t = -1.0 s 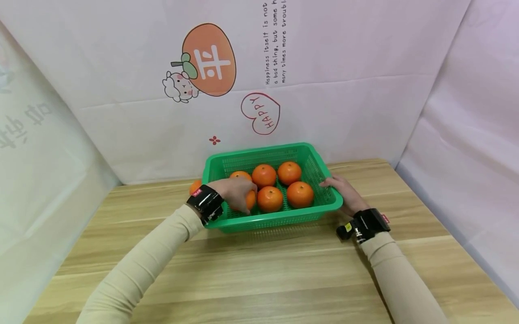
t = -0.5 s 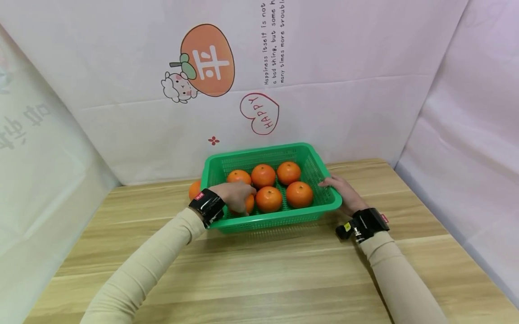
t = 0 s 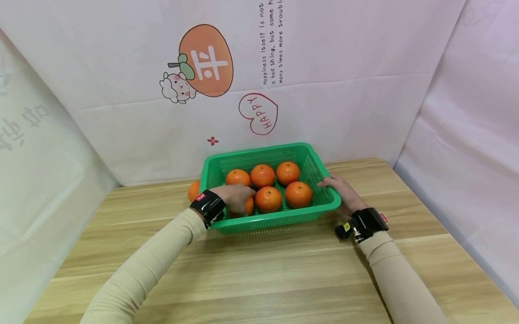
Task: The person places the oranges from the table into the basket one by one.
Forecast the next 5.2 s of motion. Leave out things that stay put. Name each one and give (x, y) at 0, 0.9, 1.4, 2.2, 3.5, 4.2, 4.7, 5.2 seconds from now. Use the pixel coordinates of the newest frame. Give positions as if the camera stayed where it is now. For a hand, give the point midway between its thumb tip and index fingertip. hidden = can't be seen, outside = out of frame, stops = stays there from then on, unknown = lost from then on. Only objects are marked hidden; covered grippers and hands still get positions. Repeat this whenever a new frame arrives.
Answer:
left hand: (254, 208) (254, 206) (253, 202) (243, 162) (190, 163) (201, 176) (209, 184) (211, 185)

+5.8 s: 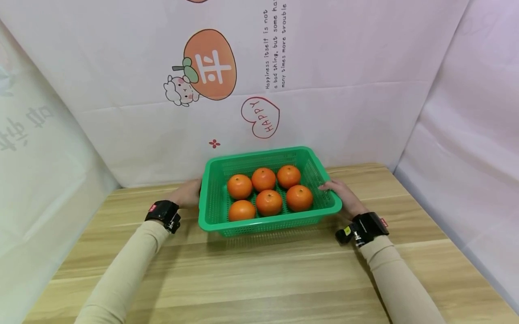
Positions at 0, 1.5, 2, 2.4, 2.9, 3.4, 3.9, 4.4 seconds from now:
orange: hidden (194, 190) (187, 183) (188, 181) (192, 177) (211, 177) (237, 183) (245, 186)
left hand: (218, 197) (209, 195) (201, 189) (201, 187) (207, 182) (225, 182) (250, 189) (258, 191)

